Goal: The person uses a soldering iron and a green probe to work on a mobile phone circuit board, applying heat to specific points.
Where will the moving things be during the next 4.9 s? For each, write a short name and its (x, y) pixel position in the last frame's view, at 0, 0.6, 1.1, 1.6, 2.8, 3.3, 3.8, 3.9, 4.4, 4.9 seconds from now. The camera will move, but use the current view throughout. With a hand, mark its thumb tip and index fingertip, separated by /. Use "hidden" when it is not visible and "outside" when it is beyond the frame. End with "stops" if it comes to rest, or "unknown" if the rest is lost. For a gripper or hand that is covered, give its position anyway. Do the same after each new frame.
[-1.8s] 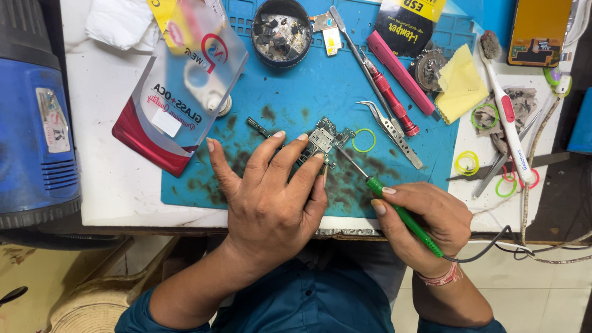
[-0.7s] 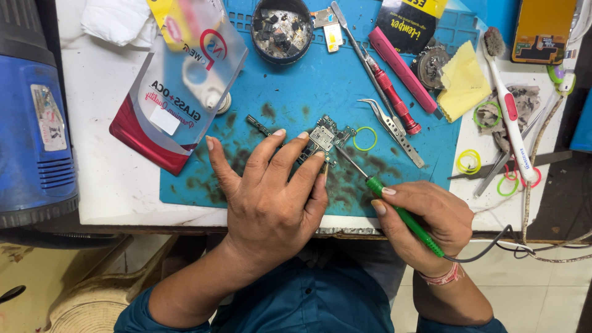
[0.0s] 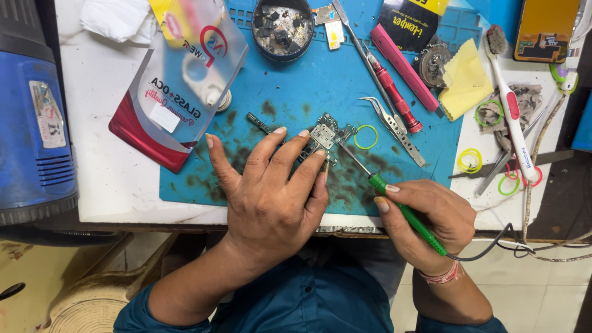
green soldering iron: (393, 199) (394, 197) (390, 199) (393, 198) (395, 203) (397, 203) (389, 205) (389, 207) (383, 205) (383, 206)
phone circuit board: (320, 137) (320, 137) (319, 138) (320, 137) (317, 162) stops
left hand: (324, 175)/(317, 154) (324, 175)/(317, 154) (323, 176)/(316, 154) (324, 177)/(316, 155) (315, 221)/(327, 210) (185, 288)/(181, 296) outside (144, 328)/(152, 325) (265, 289)/(262, 277) (215, 140)/(173, 96)
right hand: (384, 197)/(392, 188) (384, 195)/(393, 187) (382, 198)/(391, 189) (382, 197)/(391, 186) (356, 214)/(380, 185) (356, 210)/(381, 187) (353, 213)/(373, 191) (353, 216)/(372, 194) (351, 216)/(369, 193) (355, 213)/(368, 195)

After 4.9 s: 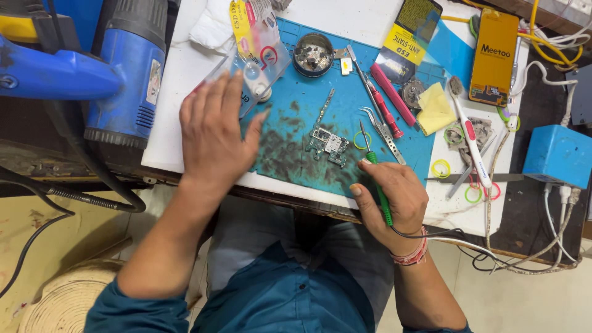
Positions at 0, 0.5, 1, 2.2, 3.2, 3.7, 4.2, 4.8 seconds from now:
green soldering iron: (376, 174) (378, 173) (377, 174) (379, 185) (375, 188) (375, 189) (374, 186) (378, 162)
clear and red Glass+OCA pouch: (233, 85) (209, 76) (207, 84) stops
left hand: (259, 115)/(241, 79) (255, 108)/(238, 80) (288, 143)/(278, 120) (327, 172)/(313, 120) (324, 177)/(313, 128) (325, 175)/(314, 125) (323, 172)/(314, 121) (319, 160)/(315, 125)
right hand: (355, 183)/(365, 163) (354, 182)/(367, 160) (368, 176)/(376, 156) (371, 176)/(378, 166) (364, 179)/(374, 170) (366, 181)/(373, 172) (368, 179)/(374, 173) (354, 170)/(372, 141)

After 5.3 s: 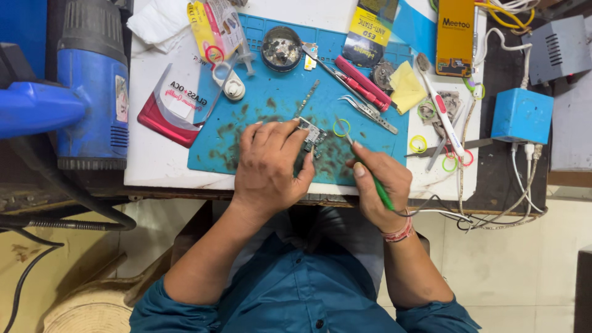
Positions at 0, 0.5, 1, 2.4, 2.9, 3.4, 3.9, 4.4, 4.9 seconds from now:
green soldering iron: (367, 167) (364, 174) (363, 177) (368, 177) (367, 179) (367, 178) (378, 177) stops
clear and red Glass+OCA pouch: (185, 94) (185, 94) (188, 56) (183, 63) (182, 81) (176, 95) stops
yellow and white blister card: (216, 29) (216, 29) (216, 29) hidden (229, 42) (223, 74) stops
small black wire spool: hidden hidden hidden hidden hidden hidden hidden (372, 240) (369, 258)
small wooden drawer: hidden hidden hidden hidden hidden hidden (332, 227) (369, 251) (381, 226)
left hand: (310, 157)/(305, 128) (261, 125)/(249, 90) (215, 67)/(180, 25) (304, 2)/outside (255, 65)/(232, 37) (356, 248)/(356, 223) (343, 243)/(352, 206) (349, 265)/(340, 258) (366, 255)/(371, 245)
right hand: (357, 165)/(358, 144) (356, 168)/(358, 162) (356, 171)/(358, 164) (360, 170)/(362, 164) (358, 172)/(363, 167) (359, 173)/(362, 167) (371, 174)/(370, 167) (376, 169)/(371, 163) (378, 169)/(374, 162)

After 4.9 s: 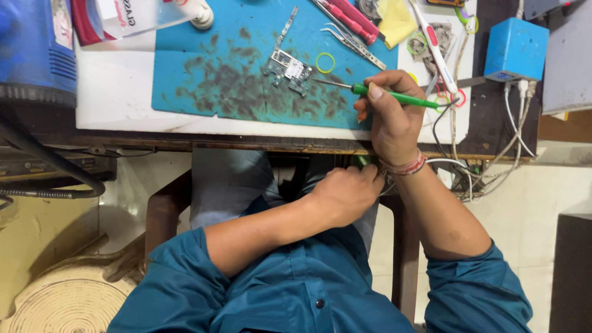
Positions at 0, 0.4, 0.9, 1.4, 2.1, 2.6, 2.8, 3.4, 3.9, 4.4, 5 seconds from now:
green soldering iron: (378, 93) (372, 87) (383, 84) (361, 87) (341, 83) (322, 75) (316, 64) (292, 81) (356, 80) (339, 94) (331, 103)
small black wire spool: (369, 198) (367, 213) (359, 187) (301, 89) (308, 97) (281, 88) (276, 90) (271, 90) (262, 92) stops
left hand: (365, 195)/(371, 185) (369, 226)/(367, 206) (359, 198)/(362, 175) (299, 107)/(298, 77) (306, 112)/(304, 81) (267, 88)/(265, 67) (239, 92)/(231, 72) (233, 127)/(198, 103) (247, 116)/(247, 71) (256, 137)/(237, 103) (256, 123)/(262, 107)
right hand: (378, 88)/(374, 82) (365, 83)/(364, 77) (381, 81)/(375, 71) (349, 92)/(347, 76) (313, 111)/(326, 67) (292, 101)/(308, 56) (285, 91)/(303, 44) (276, 101)/(275, 62) (333, 94)/(345, 66) (318, 106)/(325, 77) (305, 115)/(316, 86)

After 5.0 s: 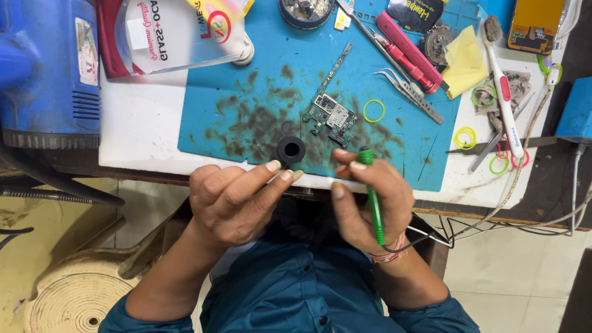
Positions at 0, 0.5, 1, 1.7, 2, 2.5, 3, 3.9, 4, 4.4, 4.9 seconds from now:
green soldering iron: (370, 179) (344, 191) (368, 168) (372, 149) (368, 149) (370, 156) (370, 157) (372, 156) (371, 156) (390, 148) (384, 131)
small black wire spool: (291, 150) (291, 150) (291, 152) (231, 103) (238, 131) (234, 125) stops
left hand: (280, 178)/(291, 170) (299, 188)/(302, 175) (305, 165)/(284, 137) (231, 123)/(249, 101) (270, 155)/(264, 122) (317, 166)/(325, 156) (318, 168)/(328, 159) (319, 168)/(330, 156) (317, 168)/(329, 157) (312, 153)/(316, 144) (321, 149)/(325, 133)
right hand: (337, 178)/(357, 162) (312, 188)/(326, 184) (341, 162)/(355, 161) (347, 147)/(362, 142) (342, 146)/(357, 143) (341, 155)/(358, 150) (340, 159)/(359, 152) (341, 159)/(360, 150) (342, 160)/(360, 151) (357, 146)/(381, 134) (351, 144)/(370, 113)

